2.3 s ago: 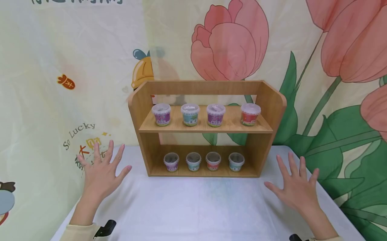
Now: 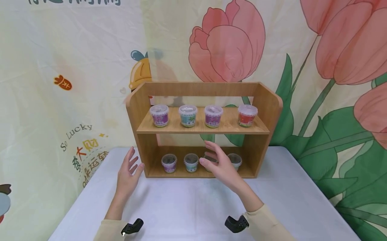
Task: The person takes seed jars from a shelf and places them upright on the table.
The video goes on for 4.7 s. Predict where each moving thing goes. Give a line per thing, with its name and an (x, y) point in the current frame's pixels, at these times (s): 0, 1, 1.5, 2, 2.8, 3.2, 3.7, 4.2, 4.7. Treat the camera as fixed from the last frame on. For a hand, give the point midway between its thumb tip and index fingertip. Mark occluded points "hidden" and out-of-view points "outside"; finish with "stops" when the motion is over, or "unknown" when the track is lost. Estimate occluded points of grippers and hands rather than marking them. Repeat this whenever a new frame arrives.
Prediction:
right hand: (201, 151) (164, 123) (159, 117) (156, 114) (153, 116) (154, 117) stops

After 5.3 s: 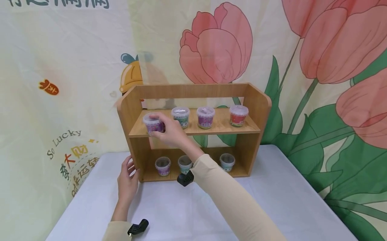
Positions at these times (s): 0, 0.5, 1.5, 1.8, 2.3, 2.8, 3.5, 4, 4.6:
purple-label seed jar: (153, 124) (155, 125) (164, 137) (165, 149) (166, 162) (166, 173) (166, 182) (163, 187) (159, 191)
right hand: (148, 125) (150, 127) (159, 139) (160, 151) (160, 163) (160, 175) (160, 185) (157, 190) (153, 193)

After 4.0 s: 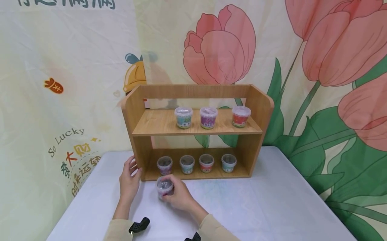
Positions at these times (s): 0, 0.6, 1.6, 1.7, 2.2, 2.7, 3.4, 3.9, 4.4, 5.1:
purple-label seed jar: (165, 187) (161, 190) stops
right hand: (159, 190) (155, 192) (154, 195) (155, 196) (158, 178) (182, 134) (182, 121) (178, 117) (176, 119) (175, 122)

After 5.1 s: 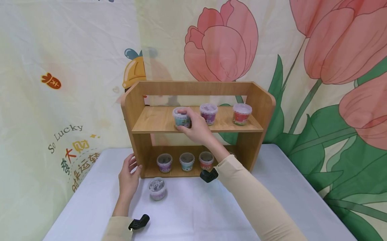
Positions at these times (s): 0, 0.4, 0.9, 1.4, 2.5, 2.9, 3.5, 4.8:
teal-label seed jar: (181, 118) (183, 120) (184, 123) (190, 132) (183, 169) (181, 176) (177, 184) (175, 188)
right hand: (176, 119) (177, 122) (178, 125) (184, 134) (177, 173) (175, 179) (171, 187) (171, 189)

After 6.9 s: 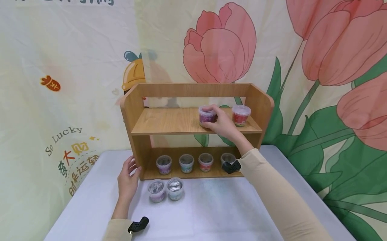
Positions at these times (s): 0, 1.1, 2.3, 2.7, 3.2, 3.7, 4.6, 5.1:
purple-label seed jar: (207, 116) (208, 119) (211, 124) (212, 125) (212, 133) (210, 147) (201, 170) (198, 177)
right hand: (202, 117) (203, 122) (207, 127) (207, 129) (208, 138) (205, 151) (197, 173) (194, 180)

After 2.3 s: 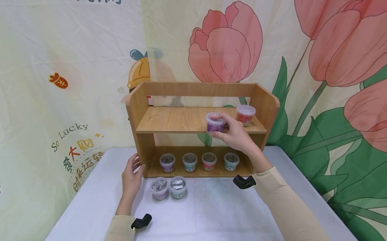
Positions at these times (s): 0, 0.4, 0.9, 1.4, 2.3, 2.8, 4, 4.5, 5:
purple-label seed jar: (215, 123) (217, 125) (217, 133) (214, 147) (205, 169) (202, 176) (198, 186) stops
right hand: (211, 127) (212, 128) (212, 137) (209, 150) (201, 172) (197, 179) (192, 189) stops

